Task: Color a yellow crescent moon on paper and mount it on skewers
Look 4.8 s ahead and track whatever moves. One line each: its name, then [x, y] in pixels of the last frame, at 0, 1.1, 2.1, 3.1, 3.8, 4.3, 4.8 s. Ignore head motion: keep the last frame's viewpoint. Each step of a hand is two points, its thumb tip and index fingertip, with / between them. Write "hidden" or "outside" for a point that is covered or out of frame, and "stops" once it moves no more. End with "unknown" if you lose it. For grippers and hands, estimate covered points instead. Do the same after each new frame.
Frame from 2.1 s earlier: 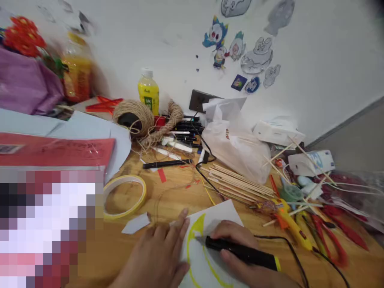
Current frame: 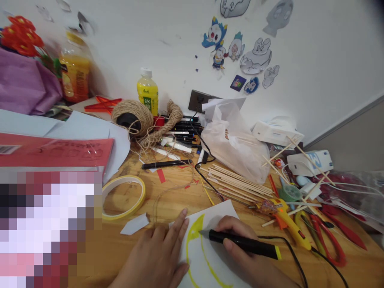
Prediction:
black marker with yellow end: [241, 243] [241, 249] [237, 250] [258, 234] [241, 249] [235, 250] [233, 252]
white paper with yellow crescent moon: [214, 252] [214, 252] [214, 252] [213, 248] [213, 255] [211, 260] [211, 260]
left hand: [170, 255]/[188, 221] [171, 257]/[188, 223] [171, 258]/[188, 222] [168, 247]/[183, 214] [172, 258]/[188, 221] stops
right hand: [225, 242]/[217, 242] [223, 249]/[212, 243] [221, 252]/[210, 240] [244, 224]/[231, 214] [222, 254]/[212, 243] [213, 253]/[204, 242] [213, 257]/[205, 247]

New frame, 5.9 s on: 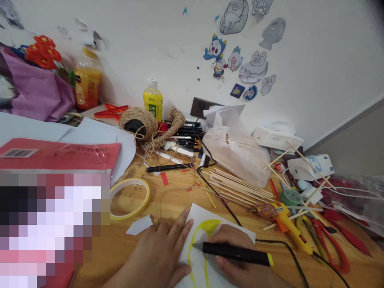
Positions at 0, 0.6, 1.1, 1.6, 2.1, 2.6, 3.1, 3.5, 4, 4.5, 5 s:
right hand: [215, 259]/[207, 252] [215, 263]/[207, 254] [215, 263]/[206, 252] [215, 264]/[207, 253] [215, 267]/[207, 257] [215, 271]/[207, 260] [215, 272]/[207, 264] [216, 270]/[208, 262] [218, 270]/[210, 264] [218, 271]/[210, 264] [217, 268]/[210, 263]

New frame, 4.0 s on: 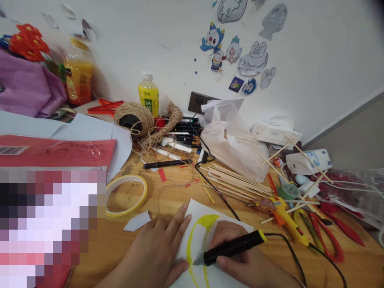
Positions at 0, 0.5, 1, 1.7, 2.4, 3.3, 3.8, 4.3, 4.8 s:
right hand: [215, 263]/[208, 258] [216, 265]/[208, 257] [214, 262]/[208, 257] [217, 261]/[210, 256] [216, 258]/[209, 254] [217, 256]/[210, 253] [218, 254]/[211, 253] stops

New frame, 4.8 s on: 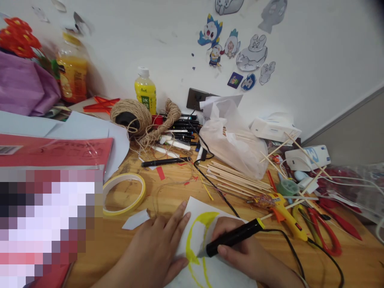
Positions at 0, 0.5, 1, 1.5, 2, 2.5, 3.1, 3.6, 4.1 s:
black marker with yellow end: [232, 239] [233, 241] [232, 242] [232, 244] [230, 243] [230, 244] [230, 246] stops
right hand: [218, 250]/[213, 250] [220, 256]/[215, 256] [218, 256]/[214, 255] [219, 259]/[213, 256] [217, 260]/[211, 256] [217, 261]/[210, 256] [218, 263]/[212, 259] [218, 265]/[212, 261] [219, 267]/[211, 264]

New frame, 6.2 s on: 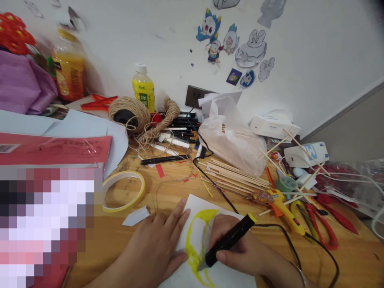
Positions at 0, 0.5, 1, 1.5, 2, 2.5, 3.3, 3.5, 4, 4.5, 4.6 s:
white paper with yellow crescent moon: [209, 251] [209, 251] [209, 251] [209, 251] [209, 251] [209, 251] [209, 250] [207, 242] stops
left hand: [173, 249]/[187, 215] [173, 249]/[187, 215] [174, 249]/[187, 215] [176, 248]/[188, 214] [176, 247]/[188, 213] [175, 243]/[187, 214] [172, 243]/[187, 212] [171, 235]/[183, 207] stops
right hand: [217, 260]/[209, 257] [217, 260]/[211, 256] [217, 252]/[211, 249] [217, 252]/[212, 249] [215, 259]/[205, 250] [216, 258]/[208, 251] [223, 255]/[214, 251] [224, 258]/[216, 255] [219, 255]/[214, 253] stops

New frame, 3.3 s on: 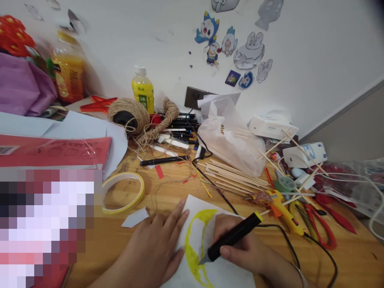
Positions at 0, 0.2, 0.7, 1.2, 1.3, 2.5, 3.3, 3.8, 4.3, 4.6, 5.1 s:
white paper with yellow crescent moon: [208, 251] [206, 243] stops
left hand: [172, 245]/[187, 214] [171, 236]/[182, 208] stops
right hand: [222, 255]/[213, 252] [223, 258]/[216, 255] [218, 256]/[213, 254] [217, 255]/[212, 254] [217, 254]/[213, 252] [218, 252]/[214, 249] [219, 251]/[214, 250] [216, 248]/[212, 246] [218, 250]/[212, 246] stops

